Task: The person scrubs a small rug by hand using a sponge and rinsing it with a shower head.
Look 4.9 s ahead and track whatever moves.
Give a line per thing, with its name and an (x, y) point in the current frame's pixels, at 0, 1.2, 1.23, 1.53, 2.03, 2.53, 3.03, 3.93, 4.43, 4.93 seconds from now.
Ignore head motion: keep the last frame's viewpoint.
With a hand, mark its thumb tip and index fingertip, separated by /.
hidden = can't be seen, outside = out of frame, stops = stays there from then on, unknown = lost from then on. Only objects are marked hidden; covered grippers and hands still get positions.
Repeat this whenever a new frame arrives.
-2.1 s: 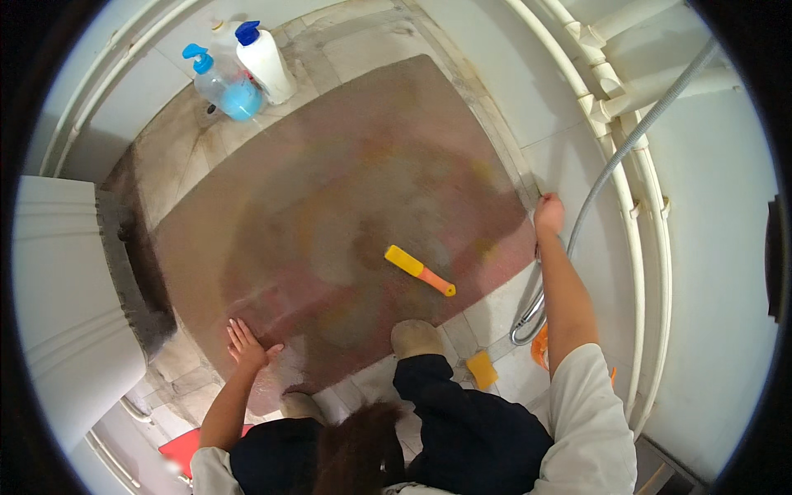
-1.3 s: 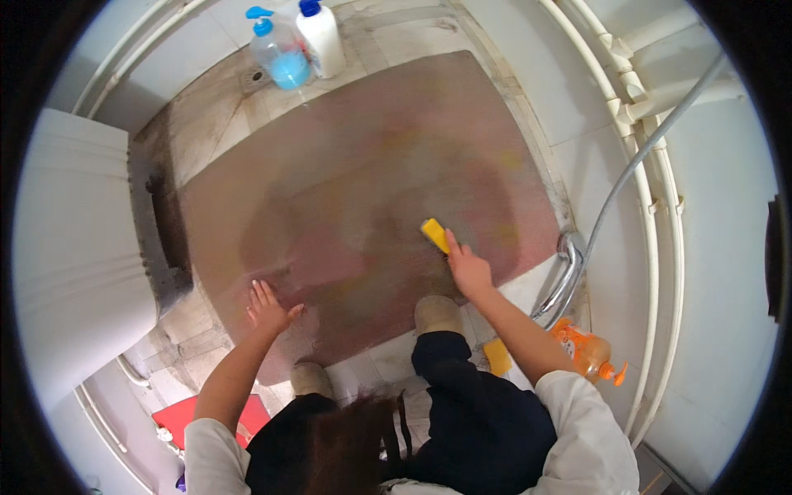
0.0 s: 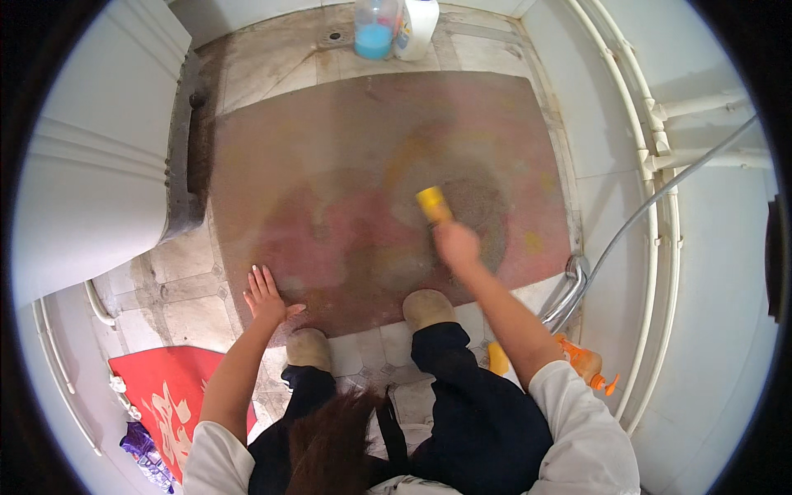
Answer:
yellow and orange scrub brush: (438, 217) (535, 321) (535, 334) (537, 355) (532, 364) stops
yellow sponge: (497, 358) (497, 358) (497, 358) (497, 358) (506, 343) (495, 246) (497, 254) (478, 217) (457, 176) (458, 178)
left hand: (304, 309)/(263, 266) (292, 302)/(259, 261) (291, 301)/(259, 260) (295, 304)/(266, 265) (313, 305)/(276, 272) (350, 309)/(354, 273) (378, 285)/(386, 256) (419, 231)/(419, 201) (264, 182)/(245, 166) (328, 164)/(321, 140)
right hand: (444, 231)/(450, 238) (525, 329)/(537, 322) (526, 342)/(537, 335) (506, 366)/(532, 353) (495, 348)/(514, 340) (484, 255)/(504, 241) (488, 261)/(504, 245) (476, 228)/(490, 206) (448, 188)/(468, 174) (452, 189)/(472, 174)

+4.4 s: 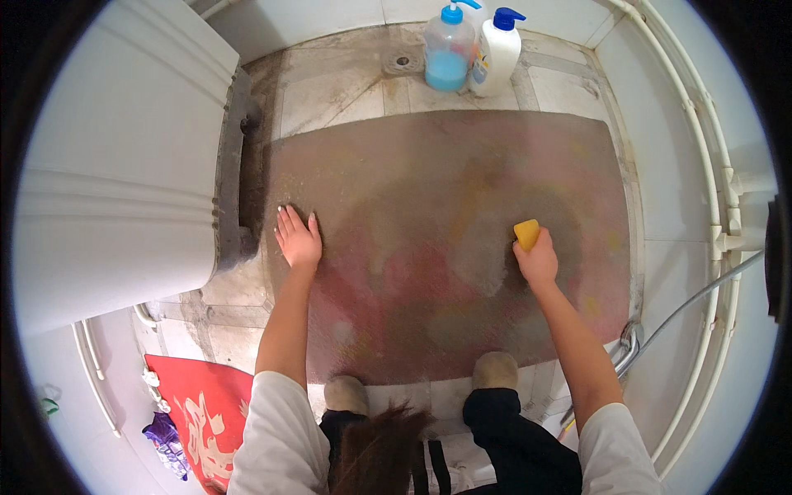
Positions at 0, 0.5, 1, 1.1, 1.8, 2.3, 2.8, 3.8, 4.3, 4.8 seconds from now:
yellow sponge: (528, 236) (530, 238) (536, 233) (553, 231) (556, 240) stops
left hand: (324, 218)/(304, 199) (394, 208)/(388, 181) (376, 261)/(359, 233) (389, 280)/(367, 253) (377, 304)/(346, 288) unknown
right hand: (518, 245)/(539, 230) (520, 246)/(543, 231) (527, 242)/(549, 228) (540, 239)/(563, 226) (342, 227)/(359, 195) (461, 166)/(486, 148) (290, 283)/(283, 254) (329, 214)/(331, 185) (428, 139)/(459, 125) (311, 208)/(306, 185)

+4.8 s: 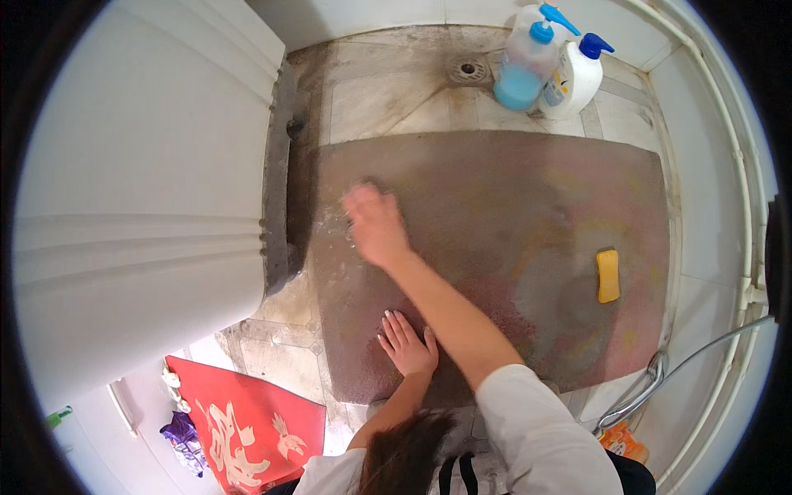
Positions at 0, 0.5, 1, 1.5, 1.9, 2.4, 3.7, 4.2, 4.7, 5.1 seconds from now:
right hand: (365, 222)/(360, 196) (372, 229)/(391, 200) (429, 235)/(433, 205) (370, 277)/(381, 241) (371, 327)/(355, 299) (496, 251)/(521, 224) (507, 162)/(538, 152) (424, 195)/(434, 164) (339, 286)/(333, 253) (357, 212)/(367, 179)

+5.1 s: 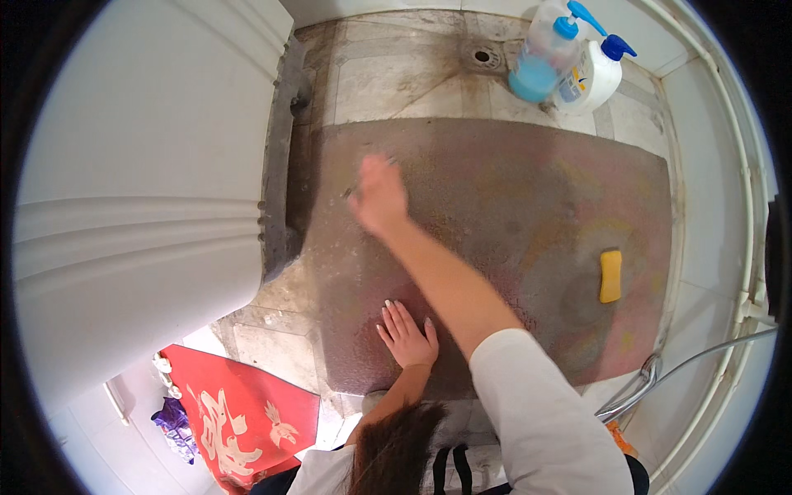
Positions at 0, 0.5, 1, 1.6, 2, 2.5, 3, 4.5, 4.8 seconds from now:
yellow sponge: (610, 276) (610, 276) (610, 276) (610, 276) (610, 276) (610, 276) (597, 261) (519, 306) (554, 284)
left hand: (424, 322)/(394, 305) (426, 322)/(394, 305) (424, 319)/(391, 302) (421, 313)/(389, 298) (423, 316)/(400, 296) (353, 332)/(327, 317) (425, 328)/(367, 315) (421, 328)/(363, 317) (416, 320)/(378, 300)
right hand: (350, 200)/(361, 167) (366, 172)/(373, 141) (324, 324)/(309, 296) (335, 329)/(317, 296) (440, 249)/(448, 215) (610, 344)/(624, 306) (580, 270)/(605, 257) (525, 321)/(527, 305) (554, 293)/(554, 284)

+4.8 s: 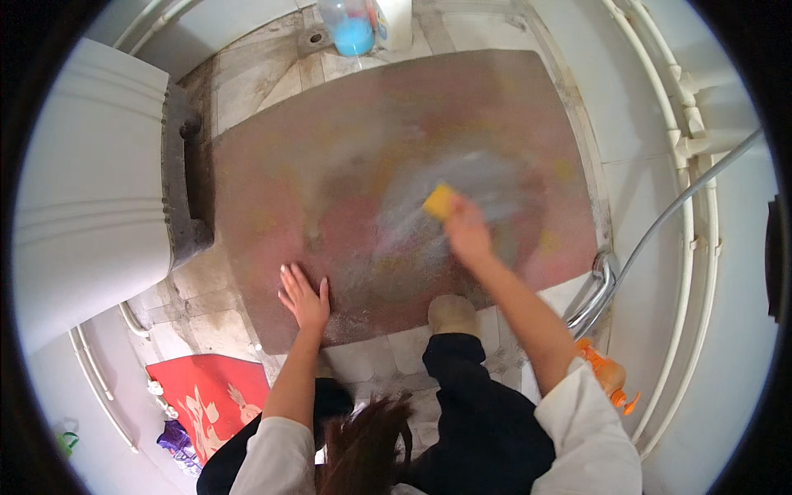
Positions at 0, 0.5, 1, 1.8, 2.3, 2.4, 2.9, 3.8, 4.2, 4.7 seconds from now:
yellow sponge: (442, 204) (506, 193) (502, 196) (502, 198) (503, 200) (516, 187) (367, 129) (399, 75) (543, 86) (500, 72)
left hand: (319, 272)/(282, 262) (378, 340)/(383, 313) (387, 214)/(380, 182) (329, 214)/(314, 191) (380, 184)/(360, 159) (391, 214)/(375, 186) (317, 230)/(288, 226) unknown
right hand: (447, 214)/(448, 207) (502, 212)/(521, 191) (497, 217)/(516, 194) (501, 219)/(518, 196) (499, 221)/(517, 196) (513, 207)/(532, 185) (384, 140)/(383, 129) (393, 89)/(400, 81) (536, 83)/(545, 94) (500, 84)/(506, 70)

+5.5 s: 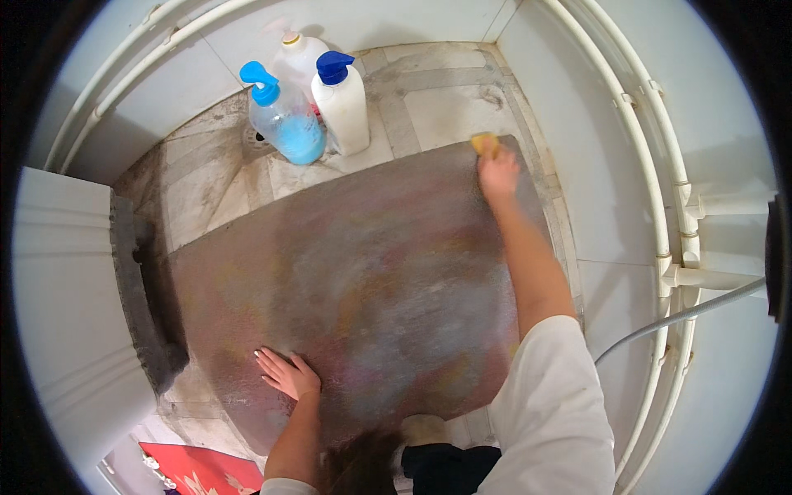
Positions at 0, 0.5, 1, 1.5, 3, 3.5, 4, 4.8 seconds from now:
yellow sponge: (486, 147) (505, 182) (547, 272) (540, 254) (516, 335) (434, 356) (396, 351) (295, 370)
right hand: (478, 154)/(490, 143) (498, 201)/(502, 175) (528, 287)/(547, 267) (528, 273)/(542, 253) (511, 349)/(526, 332) (437, 371)/(444, 353) (393, 365)/(395, 347) (306, 381)/(297, 363)

